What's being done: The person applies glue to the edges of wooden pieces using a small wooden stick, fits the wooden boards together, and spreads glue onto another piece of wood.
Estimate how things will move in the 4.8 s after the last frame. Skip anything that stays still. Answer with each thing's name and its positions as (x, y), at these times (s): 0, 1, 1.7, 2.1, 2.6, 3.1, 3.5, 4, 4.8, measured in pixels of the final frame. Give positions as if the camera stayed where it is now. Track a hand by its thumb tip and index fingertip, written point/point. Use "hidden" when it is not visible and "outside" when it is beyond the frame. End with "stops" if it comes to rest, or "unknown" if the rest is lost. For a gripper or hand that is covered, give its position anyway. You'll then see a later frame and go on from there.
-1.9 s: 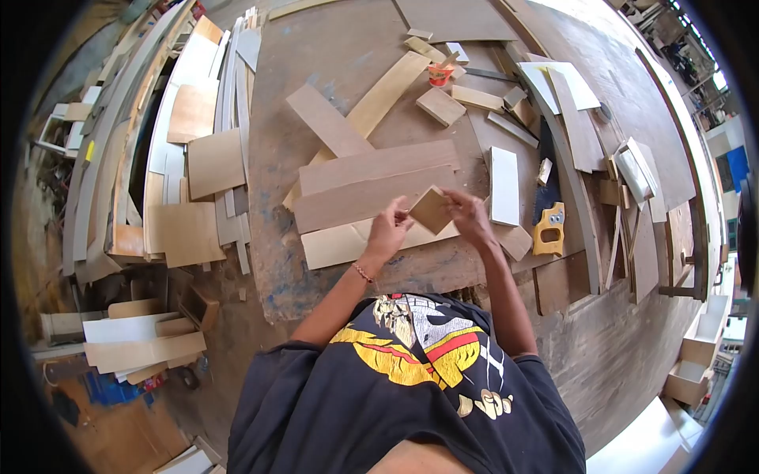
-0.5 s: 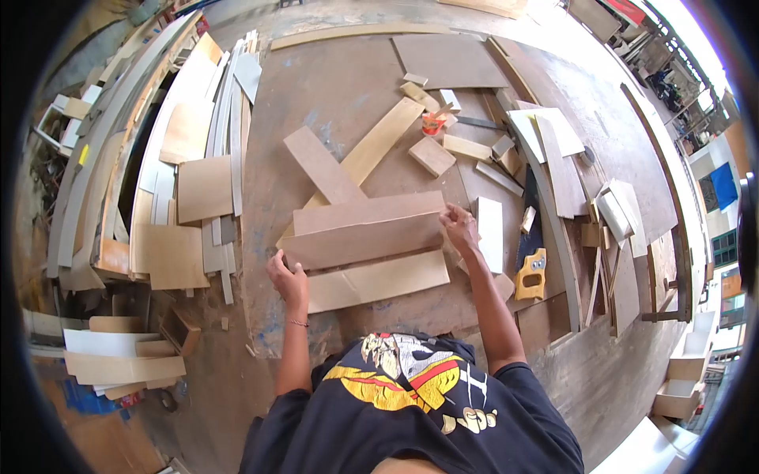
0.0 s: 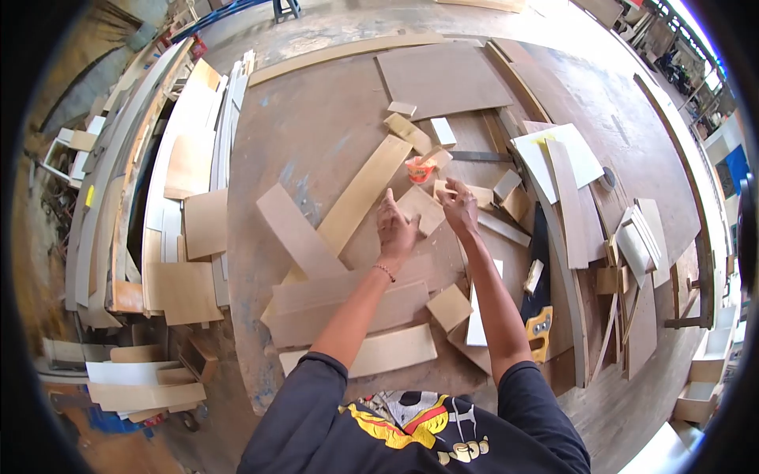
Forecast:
orange plastic glue cup: (419, 171) (407, 191) (392, 231) (398, 227) (392, 223) (386, 226) (396, 230) (383, 223) (383, 225)
small wooden glue stick: (431, 156) (422, 182) (406, 226) (420, 223) (419, 214) (405, 221) (414, 235) (407, 232) (410, 326)
left hand: (418, 217)/(388, 188) (418, 195)/(401, 169) (400, 231)/(383, 203) (407, 231)/(387, 203) (404, 228)/(387, 210) (401, 234)/(380, 215) (398, 235)/(386, 217) (397, 231)/(370, 210) (314, 359)/(279, 354)
right hand: (438, 193)/(448, 179) (430, 193)/(427, 183) (404, 230)/(404, 225) (429, 219)/(427, 217) (442, 215)/(440, 211) (417, 227)/(420, 221) (415, 235)/(420, 231) (425, 241)/(425, 241) (422, 337)/(421, 338)

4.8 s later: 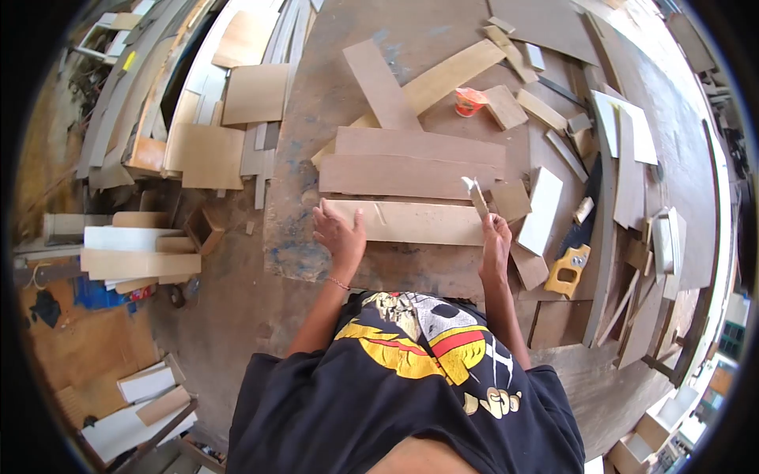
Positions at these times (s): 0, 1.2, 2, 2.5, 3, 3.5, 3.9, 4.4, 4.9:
small wooden glue stick: (478, 199) (511, 226) (521, 237) (491, 220) (458, 210) (506, 229) (493, 259) (467, 261) (460, 252)
long pale wooden board: (406, 222) (401, 226) (415, 236) (401, 231) (395, 227) (399, 232) (396, 253) (400, 263) (402, 272)
left hand: (360, 213)/(322, 200) (451, 261)/(448, 213) (472, 260)/(483, 208) (453, 245)/(440, 201) (343, 227)/(304, 217) (329, 255)/(320, 246) (323, 297)/(328, 303) (326, 306)/(330, 307) (333, 339)/(339, 302)
right hand: (487, 214)/(484, 216) (512, 245)/(505, 241) (526, 256)/(521, 257) (500, 237)/(497, 238) (470, 229)/(466, 228) (502, 254)/(498, 242) (486, 281)/(484, 274) (463, 282)/(459, 280) (459, 274)/(456, 266)

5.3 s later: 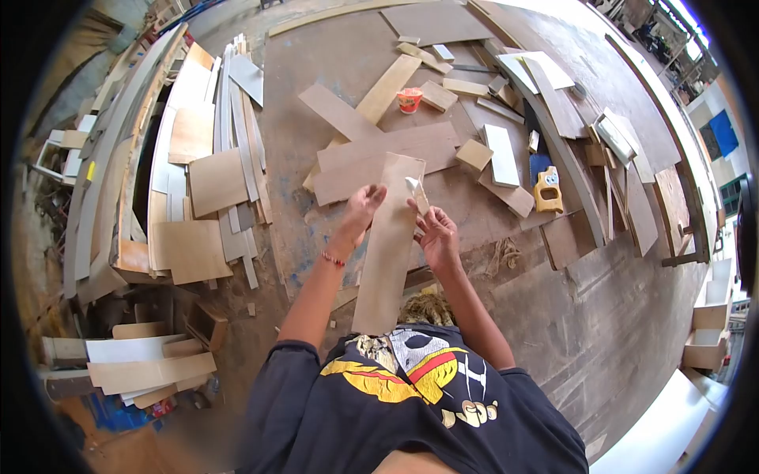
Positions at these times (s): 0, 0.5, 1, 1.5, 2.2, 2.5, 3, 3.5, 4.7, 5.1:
small wooden glue stick: (419, 196) (448, 166) (451, 170) (433, 145) (389, 161) (380, 152) (369, 138) (372, 152) (361, 149) (393, 223)
long pale wooden board: (389, 241) (380, 215) (393, 264) (380, 222) (388, 227) (389, 225) (396, 230) (391, 229) (391, 229) (384, 233)
left hand: (386, 191)/(378, 186) (391, 164)/(375, 154) (402, 208)/(392, 206) (336, 159)/(337, 165) (342, 172)/(362, 171) (344, 169)/(363, 171) (350, 167)/(374, 175) (345, 173)/(375, 177) (346, 171)/(374, 177) (338, 181)/(366, 189)
right hand: (429, 210)/(428, 213) (457, 185)/(449, 191) (464, 185)/(460, 188) (452, 163)/(444, 160) (414, 165)/(401, 160) (403, 156)/(393, 148) (396, 139)/(386, 131) (398, 148)/(387, 143) (388, 139)/(376, 138) (415, 201)/(403, 204)

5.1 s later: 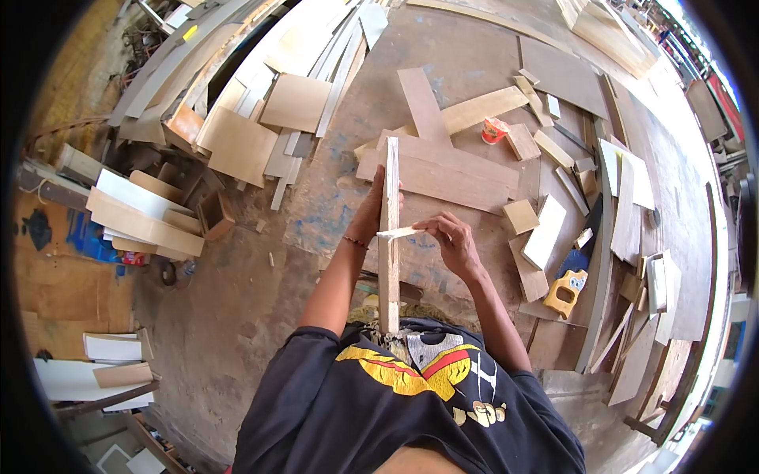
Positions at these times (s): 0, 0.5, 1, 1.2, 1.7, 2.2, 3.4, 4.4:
small wooden glue stick: (401, 232) (413, 208) (404, 187) (390, 238) (395, 157) (372, 245) (413, 201) (431, 188)
long pale wooden board: (390, 236) (389, 237) (387, 240) (384, 242) (380, 241) (378, 242) (403, 221) (410, 233)
left hand: (377, 167)/(399, 188) (373, 166)/(399, 185) (374, 168)/(400, 189) (365, 173)/(393, 194) (384, 182)/(400, 187) (381, 190)/(400, 186) (395, 199)/(415, 213) (404, 207)/(426, 224)
right hand: (433, 226)/(420, 222) (442, 216)/(431, 206) (435, 194)/(422, 184) (428, 232)/(415, 228) (414, 173)/(411, 172) (401, 245)/(399, 244) (440, 216)/(428, 202) (464, 210)/(447, 189)

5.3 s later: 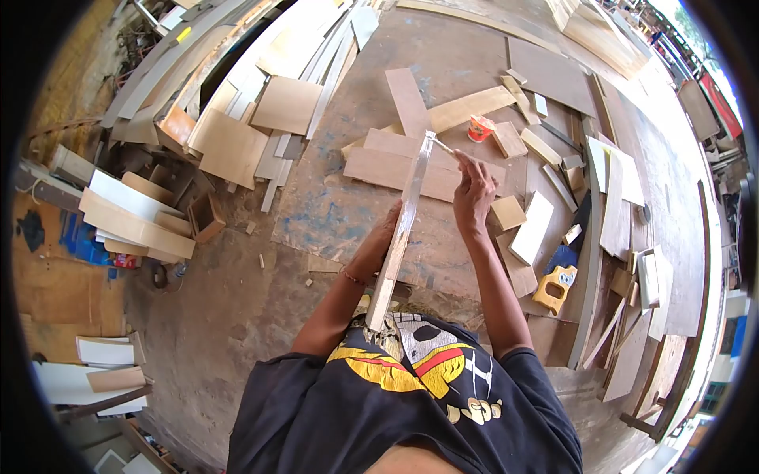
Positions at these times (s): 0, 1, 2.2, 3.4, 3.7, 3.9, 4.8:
small wooden glue stick: (442, 146) (407, 236) (415, 207) (402, 211) (416, 224) (416, 215) (452, 178)
long pale wooden board: (402, 230) (403, 219) (395, 220) (394, 216) (396, 218) (402, 214) (438, 161)
left hand: (397, 202)/(415, 218) (409, 195)/(414, 198) (387, 184)/(405, 210) (390, 179)/(409, 202) (392, 182)/(405, 204) (395, 178)/(414, 202) (433, 131)/(444, 150)
right hand: (464, 168)/(457, 153) (442, 249)/(424, 237) (440, 220)/(430, 208) (437, 221)/(424, 213) (440, 229)/(432, 224) (448, 226)/(436, 218) (474, 200)/(465, 180)

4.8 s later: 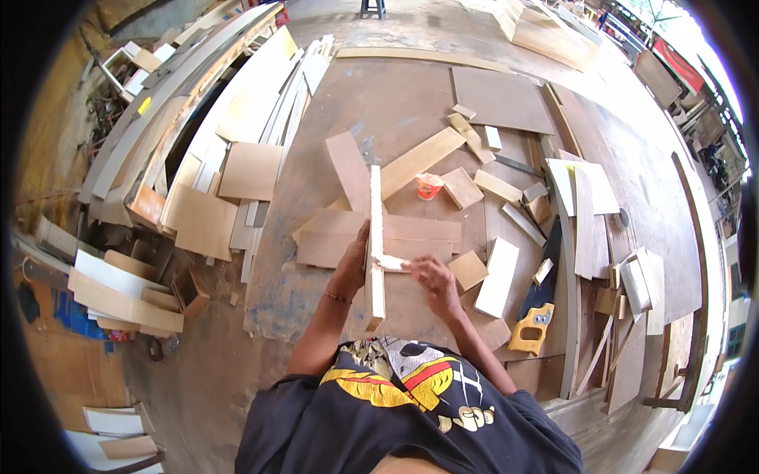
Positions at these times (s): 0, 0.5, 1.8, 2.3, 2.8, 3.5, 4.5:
orange plastic glue cup: (428, 186) (428, 186) (439, 184) (443, 200) (450, 202) (458, 195) (445, 197)
small wooden glue stick: (393, 263) (429, 211) (452, 184) (457, 189) (459, 195) (477, 197) (473, 189)
long pale wooden board: (375, 249) (399, 229) stops
left hand: (366, 217)/(384, 230) (408, 220)/(373, 211) (448, 189)/(434, 165) (448, 204)/(440, 175) (448, 207)/(451, 180) (455, 202)/(458, 183) (450, 208)/(445, 182)
right hand: (421, 278)/(405, 265) (446, 226)/(442, 221) (462, 191)/(461, 186) (463, 197)/(461, 190) (463, 198)/(464, 196) (489, 196)/(488, 196) (491, 190)/(490, 190)

